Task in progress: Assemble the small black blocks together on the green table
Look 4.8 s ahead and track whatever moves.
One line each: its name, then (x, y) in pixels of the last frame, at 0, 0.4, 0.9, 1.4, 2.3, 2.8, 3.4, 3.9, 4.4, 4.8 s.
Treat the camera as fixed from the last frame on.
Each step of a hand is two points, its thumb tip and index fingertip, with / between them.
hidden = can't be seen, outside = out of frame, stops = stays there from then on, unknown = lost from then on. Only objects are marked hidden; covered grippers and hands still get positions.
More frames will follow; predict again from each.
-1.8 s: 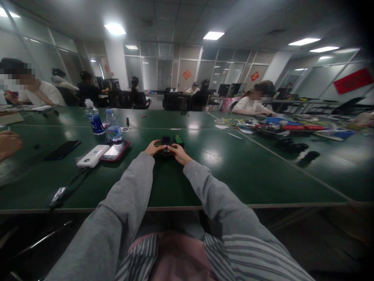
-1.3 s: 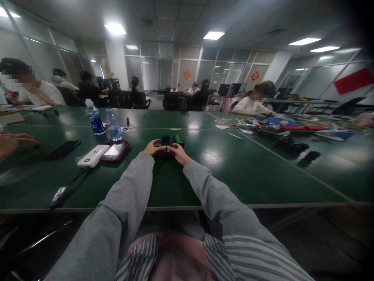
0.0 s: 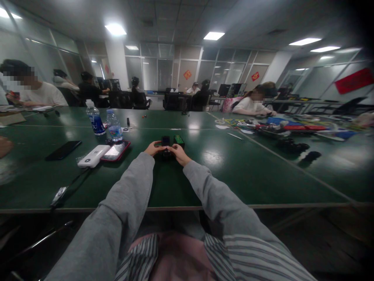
black plastic cover: (166, 143) (166, 143) (165, 143) (165, 143) (164, 144) (164, 145) (164, 145) (159, 133) (151, 143) (151, 143)
small electronic module with blue screen: (166, 153) (166, 153) (166, 153) (166, 153) hidden hidden hidden hidden (164, 145) (164, 145)
left hand: (166, 147)/(162, 142) (165, 145)/(162, 141) (165, 145)/(160, 141) (165, 145)/(160, 140) (161, 144)/(160, 141) (163, 145)/(162, 141) (167, 155)/(161, 140) (166, 141)/(160, 130) (158, 148)/(153, 139) (159, 149)/(153, 139)

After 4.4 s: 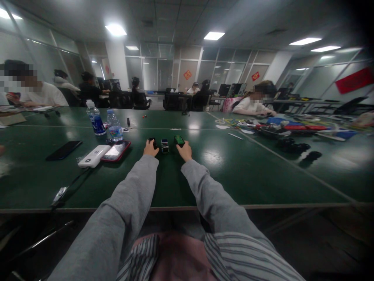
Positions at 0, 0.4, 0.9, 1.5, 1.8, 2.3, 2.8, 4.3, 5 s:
black plastic cover: (178, 144) (177, 145) (178, 141) (175, 142) (176, 135) (185, 141) stops
left hand: (159, 149)/(154, 140) (160, 149)/(155, 140) (159, 149)/(155, 140) (160, 150)/(155, 140) (158, 149)/(155, 139) (158, 148)/(153, 140) (166, 151)/(165, 146) stops
right hand: (178, 145)/(184, 142) (178, 149)/(181, 140) (180, 148)/(182, 139) (173, 149)/(175, 141) (177, 144)/(178, 135) (185, 145)/(188, 141) (176, 145)/(174, 144) (172, 147)/(174, 143) (173, 147)/(175, 144)

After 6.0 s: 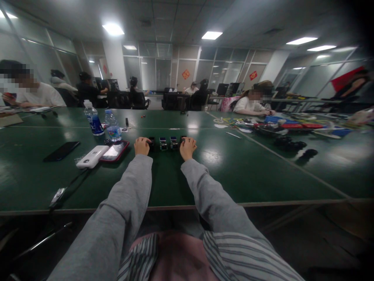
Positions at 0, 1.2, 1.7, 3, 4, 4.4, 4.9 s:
black plastic cover: (183, 141) (182, 141) (180, 141) (181, 142) (185, 143) (187, 142) (268, 157)
right hand: (184, 143)/(183, 139) (182, 145)/(183, 140) (180, 146)/(181, 141) (181, 141)/(181, 138) (184, 142)/(187, 140) (186, 142)/(193, 140) (264, 160)/(274, 153)

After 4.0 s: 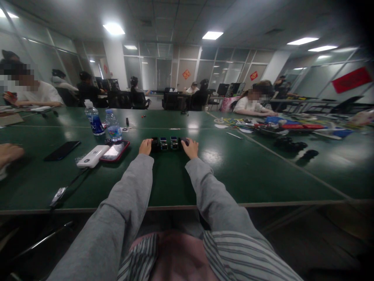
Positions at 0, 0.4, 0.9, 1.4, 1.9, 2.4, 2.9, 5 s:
black plastic cover: (185, 143) (188, 142) (269, 157) (276, 165) (288, 178) stops
right hand: (184, 142)/(187, 140) (187, 142)/(193, 140) (265, 160)/(275, 154) unknown

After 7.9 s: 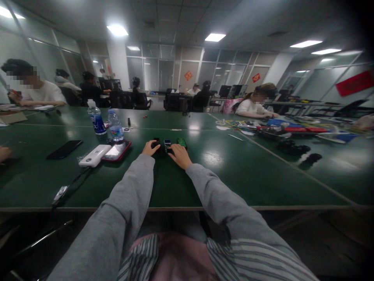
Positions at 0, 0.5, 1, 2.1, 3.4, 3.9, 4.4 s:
small electronic module with blue screen: (168, 146) (168, 146) (167, 146) (167, 146) (190, 168) (287, 180) hidden
right hand: (170, 154)/(169, 149) (174, 152)/(169, 149) (178, 150)/(177, 145) (181, 149)/(187, 142) (195, 173)/(190, 162) (286, 183)/(294, 174) unknown

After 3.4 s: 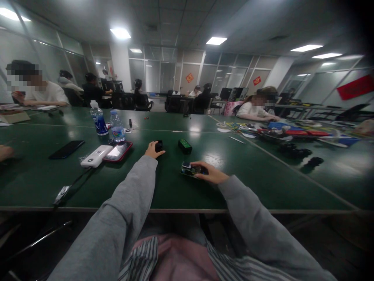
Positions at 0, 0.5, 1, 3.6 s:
black plastic cover: (159, 146) (160, 146) (159, 146) (273, 178)
small electronic module with blue screen: (192, 170) (289, 183) hidden hidden
left hand: (164, 151)/(158, 142) (164, 154)/(159, 142) (163, 152)/(158, 141) (171, 152)/(176, 144)
right hand: (197, 174)/(192, 163) (288, 187)/(296, 178) unknown

